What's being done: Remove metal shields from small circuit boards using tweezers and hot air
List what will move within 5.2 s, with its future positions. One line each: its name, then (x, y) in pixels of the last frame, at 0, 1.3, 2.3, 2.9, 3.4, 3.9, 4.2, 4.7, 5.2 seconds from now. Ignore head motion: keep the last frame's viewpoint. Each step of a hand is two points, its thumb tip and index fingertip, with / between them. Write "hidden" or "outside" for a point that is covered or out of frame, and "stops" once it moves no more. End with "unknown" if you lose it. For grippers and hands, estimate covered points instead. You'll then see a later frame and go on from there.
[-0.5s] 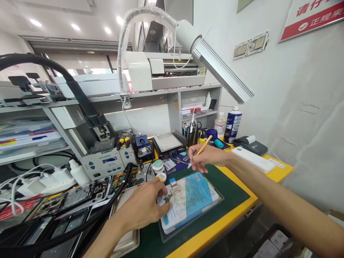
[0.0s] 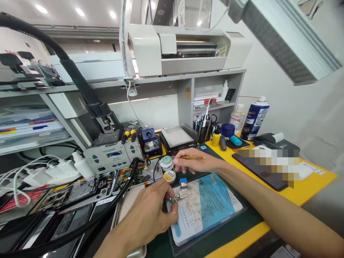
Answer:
gold-handled craft knife: (188, 158) (198, 163) (200, 160) (200, 160) (199, 160) (197, 161) stops
small green circuit board with metal shield: (179, 194) (174, 183) (171, 178) stops
left hand: (172, 205)/(171, 201) (166, 194)/(167, 188) (165, 192)/(163, 192) (165, 192)/(164, 192) stops
right hand: (173, 163)/(175, 167) (177, 171)/(183, 176) (177, 169)/(183, 174) (177, 167)/(182, 173) (176, 166)/(183, 173) stops

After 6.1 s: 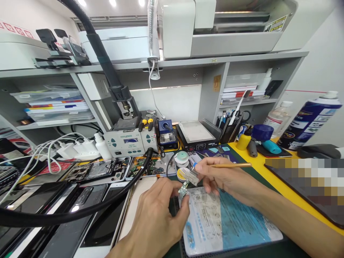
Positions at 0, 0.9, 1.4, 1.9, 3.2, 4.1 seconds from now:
gold-handled craft knife: (225, 166) (227, 166) (225, 166) (226, 165) (220, 165) (217, 168)
left hand: (183, 197)/(184, 190) (186, 198)/(188, 193) (184, 197)/(186, 192) (180, 190)/(182, 185) (183, 181)/(181, 186) (180, 180)/(180, 184)
right hand: (196, 166)/(200, 176) (196, 166)/(200, 178) (194, 167)/(199, 178) (195, 165)/(202, 172) (200, 164)/(209, 181) (199, 165)/(209, 182)

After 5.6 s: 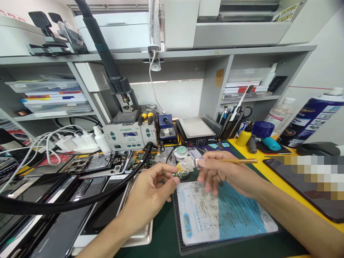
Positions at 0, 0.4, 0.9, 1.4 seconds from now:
gold-handled craft knife: (228, 161) (232, 166) (233, 164) (237, 166)
left hand: (182, 177)/(178, 174) (180, 174)/(177, 176) (182, 179)/(178, 172) (182, 173)/(178, 184)

